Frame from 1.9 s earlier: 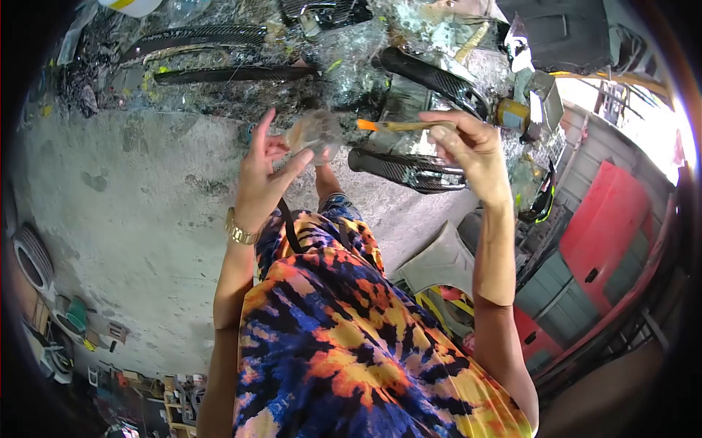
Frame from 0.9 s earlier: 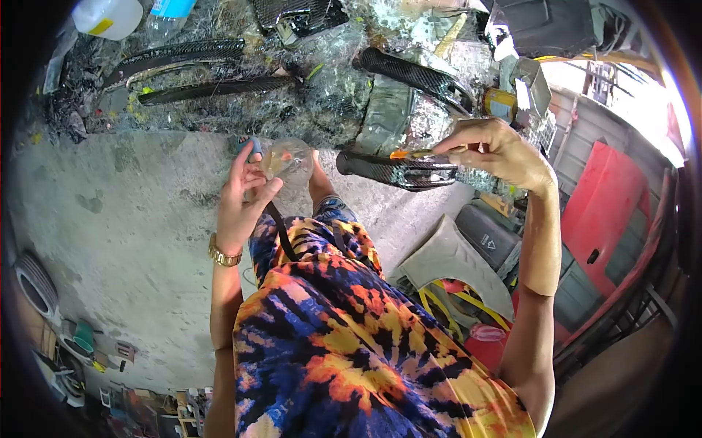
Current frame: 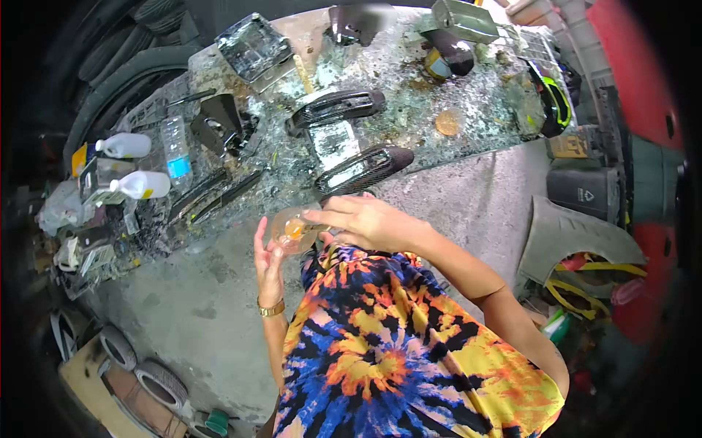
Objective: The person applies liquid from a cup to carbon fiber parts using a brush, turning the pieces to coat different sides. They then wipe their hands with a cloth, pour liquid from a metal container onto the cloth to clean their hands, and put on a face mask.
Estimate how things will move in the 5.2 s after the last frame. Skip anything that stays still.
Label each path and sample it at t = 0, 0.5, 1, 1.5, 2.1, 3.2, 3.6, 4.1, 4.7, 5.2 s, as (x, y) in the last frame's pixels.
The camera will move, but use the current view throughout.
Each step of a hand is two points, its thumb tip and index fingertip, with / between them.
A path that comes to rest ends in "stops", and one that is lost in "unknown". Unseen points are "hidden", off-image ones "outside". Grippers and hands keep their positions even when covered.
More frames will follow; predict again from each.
clear plastic cup: (294, 230) (264, 247) (261, 253) (259, 254) (261, 253) stops
small brush with orange bristles: (314, 227) (280, 238) (273, 245) stops
curved carbon fiber part with slot: (365, 170) (343, 173) (341, 176) (329, 180) (331, 170) (334, 170) (334, 171) (336, 162) stops
left hand: (282, 243)/(264, 217) (253, 265)/(240, 243) (249, 271)/(241, 249) (248, 274)/(240, 250) (250, 271)/(242, 247) stops
right hand: (342, 237)/(311, 212) (370, 175)/(367, 168) (336, 190)/(334, 186) (340, 184)/(335, 181) (346, 177)/(340, 169) (353, 175)/(346, 168) (352, 175)/(346, 168) (350, 163)/(343, 158) stops

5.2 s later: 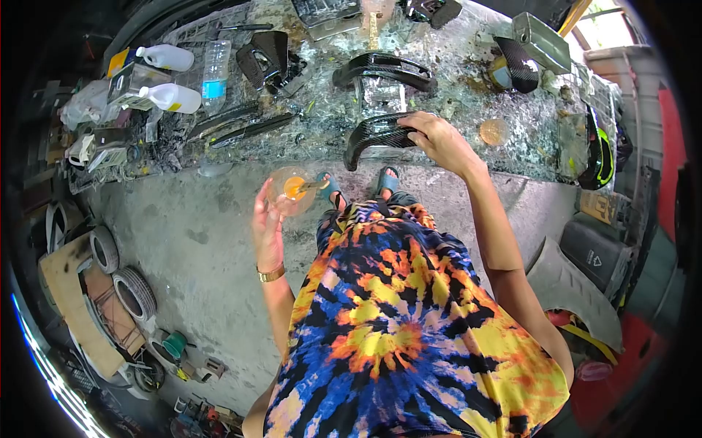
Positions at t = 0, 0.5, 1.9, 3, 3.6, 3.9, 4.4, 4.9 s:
clear plastic cup: (291, 191) (294, 189) (360, 196) (373, 185) (395, 180) (388, 186) (386, 190) (384, 174)
small brush with orange bristles: (308, 186) (312, 185) (426, 150) (440, 146) (441, 172) (441, 148) (440, 119) (403, 165)
left hand: (276, 205)/(268, 179) (277, 206)/(270, 178) (352, 207)/(338, 185) (368, 194)/(350, 175) (390, 190)/(371, 173) (383, 194)/(366, 177) (381, 199)/(364, 183) (378, 188)/(353, 169)
right hand: (414, 135)/(404, 121) (415, 127)/(410, 117) (448, 153)/(441, 151) (462, 150)/(453, 147) (452, 176)/(447, 170) (463, 149)/(455, 147) (465, 117)/(455, 117) (417, 163)/(413, 159)

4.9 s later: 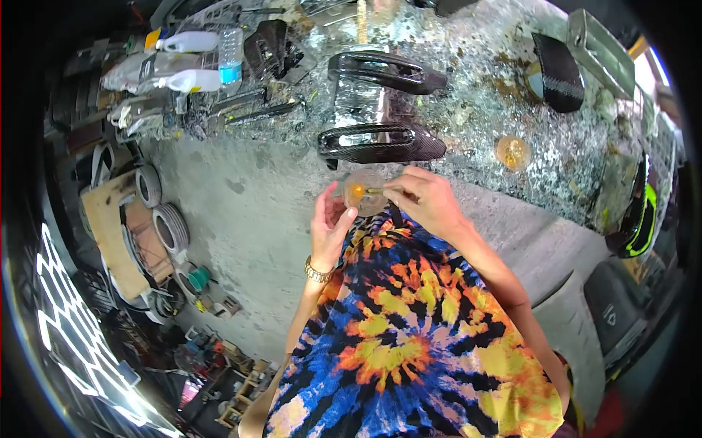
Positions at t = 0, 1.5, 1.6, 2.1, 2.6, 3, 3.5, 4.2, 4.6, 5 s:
clear plastic cup: (365, 192) (331, 185) (327, 186) (324, 189) (349, 190) (361, 181) (391, 175) (378, 167) (381, 161) (380, 147)
small brush with orange bristles: (377, 192) (351, 156) (361, 132) (451, 126) (363, 189) (411, 153) (396, 180) (417, 121) (455, 101) (389, 124)
left hand: (353, 208)/(336, 182) (323, 202)/(310, 179) (319, 203)/(307, 182) (315, 205)/(305, 184) (340, 202)/(331, 183) (352, 191)/(344, 175) (387, 187)/(376, 158) (374, 177)/(364, 157) (375, 171)/(366, 149) (380, 160)/(362, 135)
right hand: (393, 192)/(391, 186) (372, 145)/(373, 153) (383, 120)/(383, 125) (476, 125)/(474, 130) (382, 193)/(378, 183) (420, 165)/(422, 158) (408, 186)/(408, 183) (417, 112)/(431, 117) (465, 97)/(479, 105) (399, 123)/(404, 119)

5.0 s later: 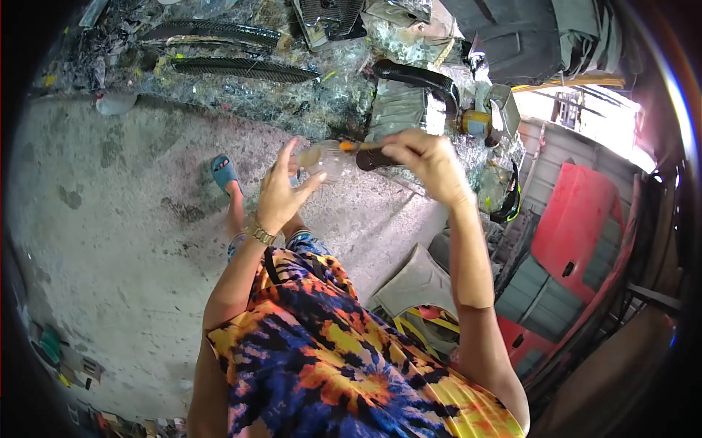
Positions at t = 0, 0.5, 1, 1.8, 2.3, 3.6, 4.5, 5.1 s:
clear plastic cup: (324, 162) (289, 170) (300, 167) (343, 190) (262, 201) (267, 228) (308, 219) (363, 150)
small brush with orange bristles: (371, 146) (402, 136) (433, 132) (356, 195) (338, 191) (375, 214) (363, 258) (414, 188)
left hand: (323, 179)/(296, 141) (284, 187)/(266, 161) (292, 182)/(275, 155) (340, 212)/(321, 158) (265, 216)/(255, 176) (260, 239)/(261, 208) (300, 229)/(297, 196) (356, 162)/(343, 113)
right hand: (391, 151)/(390, 144) (415, 136)/(409, 130) (453, 133)/(448, 125) (370, 212)/(371, 204) (339, 209)/(335, 200) (371, 229)/(364, 221) (366, 274)/(359, 266) (428, 204)/(423, 200)

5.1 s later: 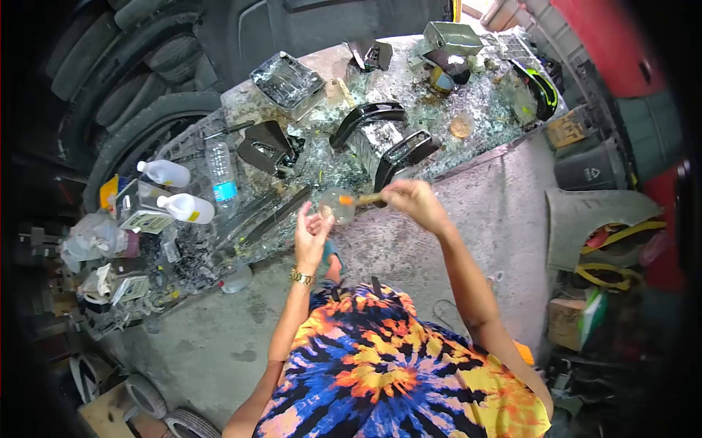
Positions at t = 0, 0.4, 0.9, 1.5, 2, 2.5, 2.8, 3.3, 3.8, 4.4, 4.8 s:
clear plastic cup: (335, 207) (325, 189) (333, 167) (335, 154) (344, 139) (381, 103) (373, 91) (312, 150) (315, 138) (325, 106) (304, 159)
small brush with orange bristles: (367, 198) (389, 116) (392, 118) (393, 119) (418, 125) (420, 87) (412, 73) (378, 85) (413, 101) (334, 90) (347, 99)
left hand: (331, 218)/(310, 202) (318, 199)/(305, 186) (328, 176)/(311, 167) (336, 163)/(314, 159) (345, 143)/(321, 141) (380, 106)/(353, 97) (371, 91)/(348, 87) (312, 153)/(290, 159) (315, 138)/(293, 143) (322, 114)/(298, 114) (303, 168)/(283, 171)
right hand: (386, 197)/(385, 196) (407, 115)/(405, 114) (411, 117)/(407, 116) (410, 121)/(404, 118) (434, 126)/(428, 128) (433, 87)/(428, 86) (427, 72)/(421, 74) (394, 82)/(386, 80) (426, 102)/(420, 99) (350, 81)/(342, 80) (356, 89)/(349, 90)

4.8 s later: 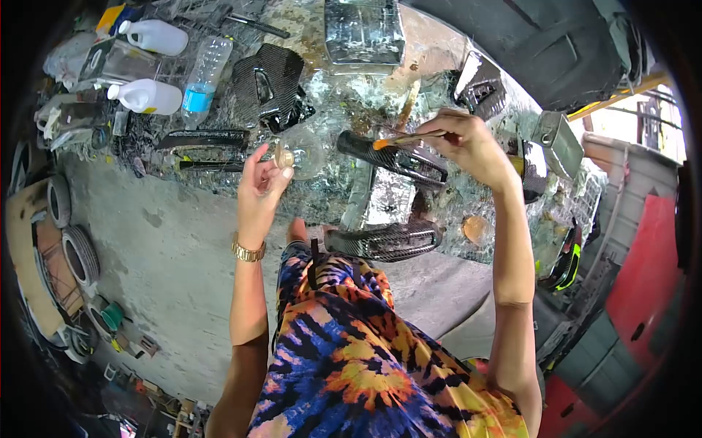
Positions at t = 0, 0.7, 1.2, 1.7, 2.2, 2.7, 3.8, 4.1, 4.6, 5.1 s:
clear plastic cup: (298, 153) (300, 169) (294, 157) (277, 198) (270, 205) (284, 205) (275, 210) (255, 225) (192, 221) (189, 221)
small brush with orange bristles: (408, 138) (365, 129) (291, 165) (312, 142) (304, 166) (293, 155) (350, 111) (323, 112) (301, 171) (330, 155)
left hand: (287, 170)/(266, 146) (294, 185)/(279, 161) (295, 175)/(265, 145) (278, 216)/(260, 192) (271, 218)/(260, 196) (284, 215)/(275, 196) (276, 226)/(265, 204) (251, 245)/(242, 217) (177, 230)/(186, 200) (176, 232)/(186, 203)
right hand: (429, 140)/(422, 131) (381, 120)/(381, 117) (308, 165)/(305, 155) (325, 147)/(318, 141) (319, 175)/(311, 169) (298, 139)/(294, 136) (354, 93)/(356, 96) (347, 118)/(344, 98) (300, 188)/(297, 180) (326, 170)/(327, 167)

